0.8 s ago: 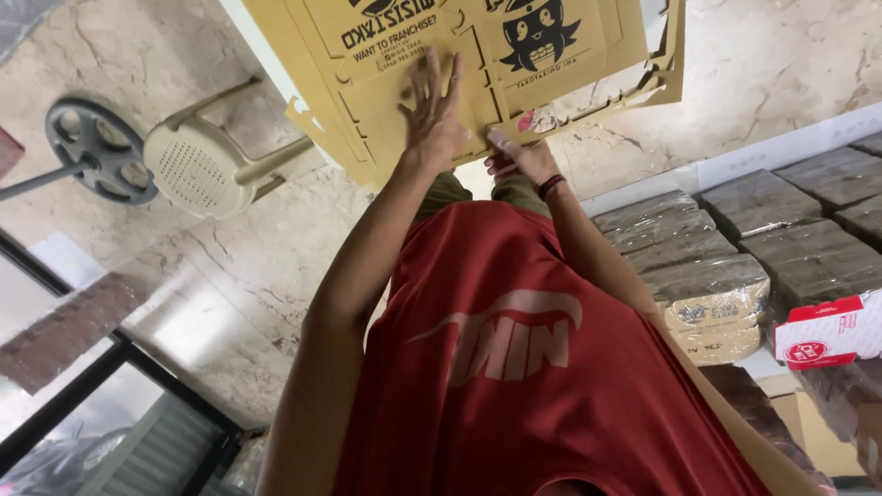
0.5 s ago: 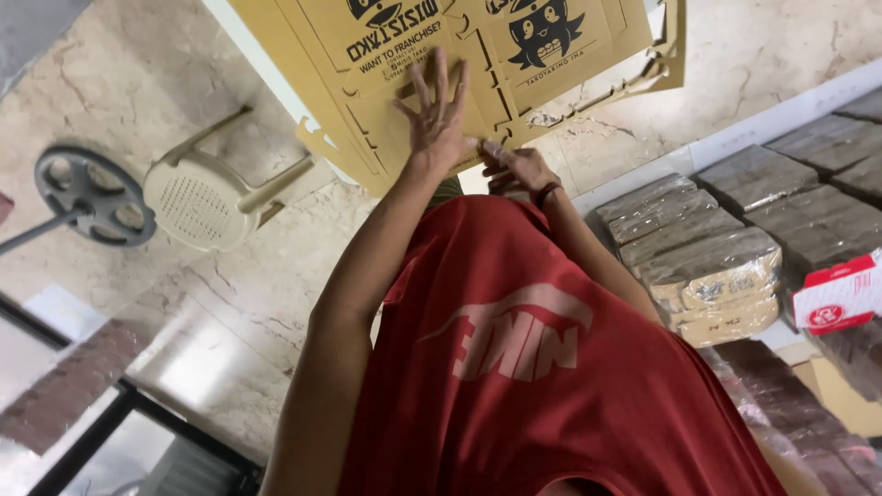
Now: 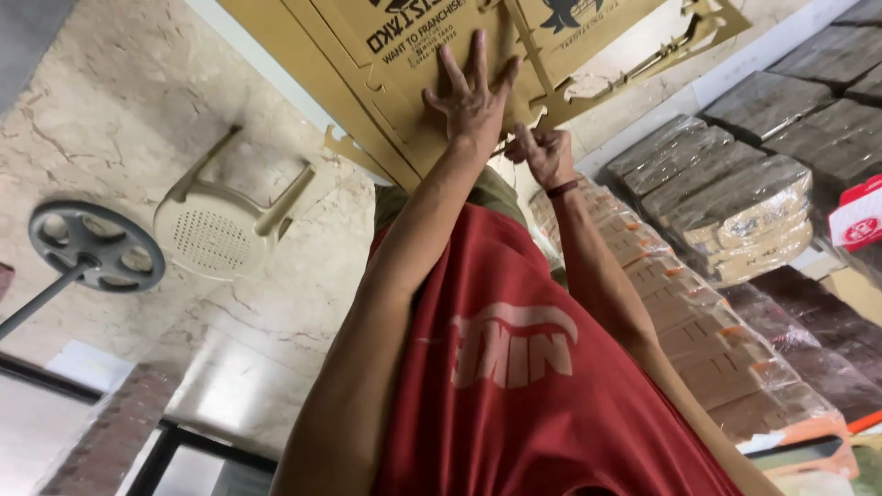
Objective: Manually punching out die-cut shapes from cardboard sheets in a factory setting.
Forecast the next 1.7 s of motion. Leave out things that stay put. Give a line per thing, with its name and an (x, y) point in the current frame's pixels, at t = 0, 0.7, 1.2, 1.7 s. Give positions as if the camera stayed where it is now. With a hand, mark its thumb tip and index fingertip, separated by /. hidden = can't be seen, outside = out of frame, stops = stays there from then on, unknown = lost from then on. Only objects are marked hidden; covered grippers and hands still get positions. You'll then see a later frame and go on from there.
brown cardboard waste edge strip: (627, 80) (535, 122) (529, 127) (530, 132)
left hand: (490, 117)/(519, 49) (436, 133)/(500, 109) (443, 134)/(498, 94) (436, 131)/(496, 104)
right hand: (517, 114)/(514, 143) (465, 163)/(467, 184) (451, 175)/(445, 195) (458, 161)/(450, 173)

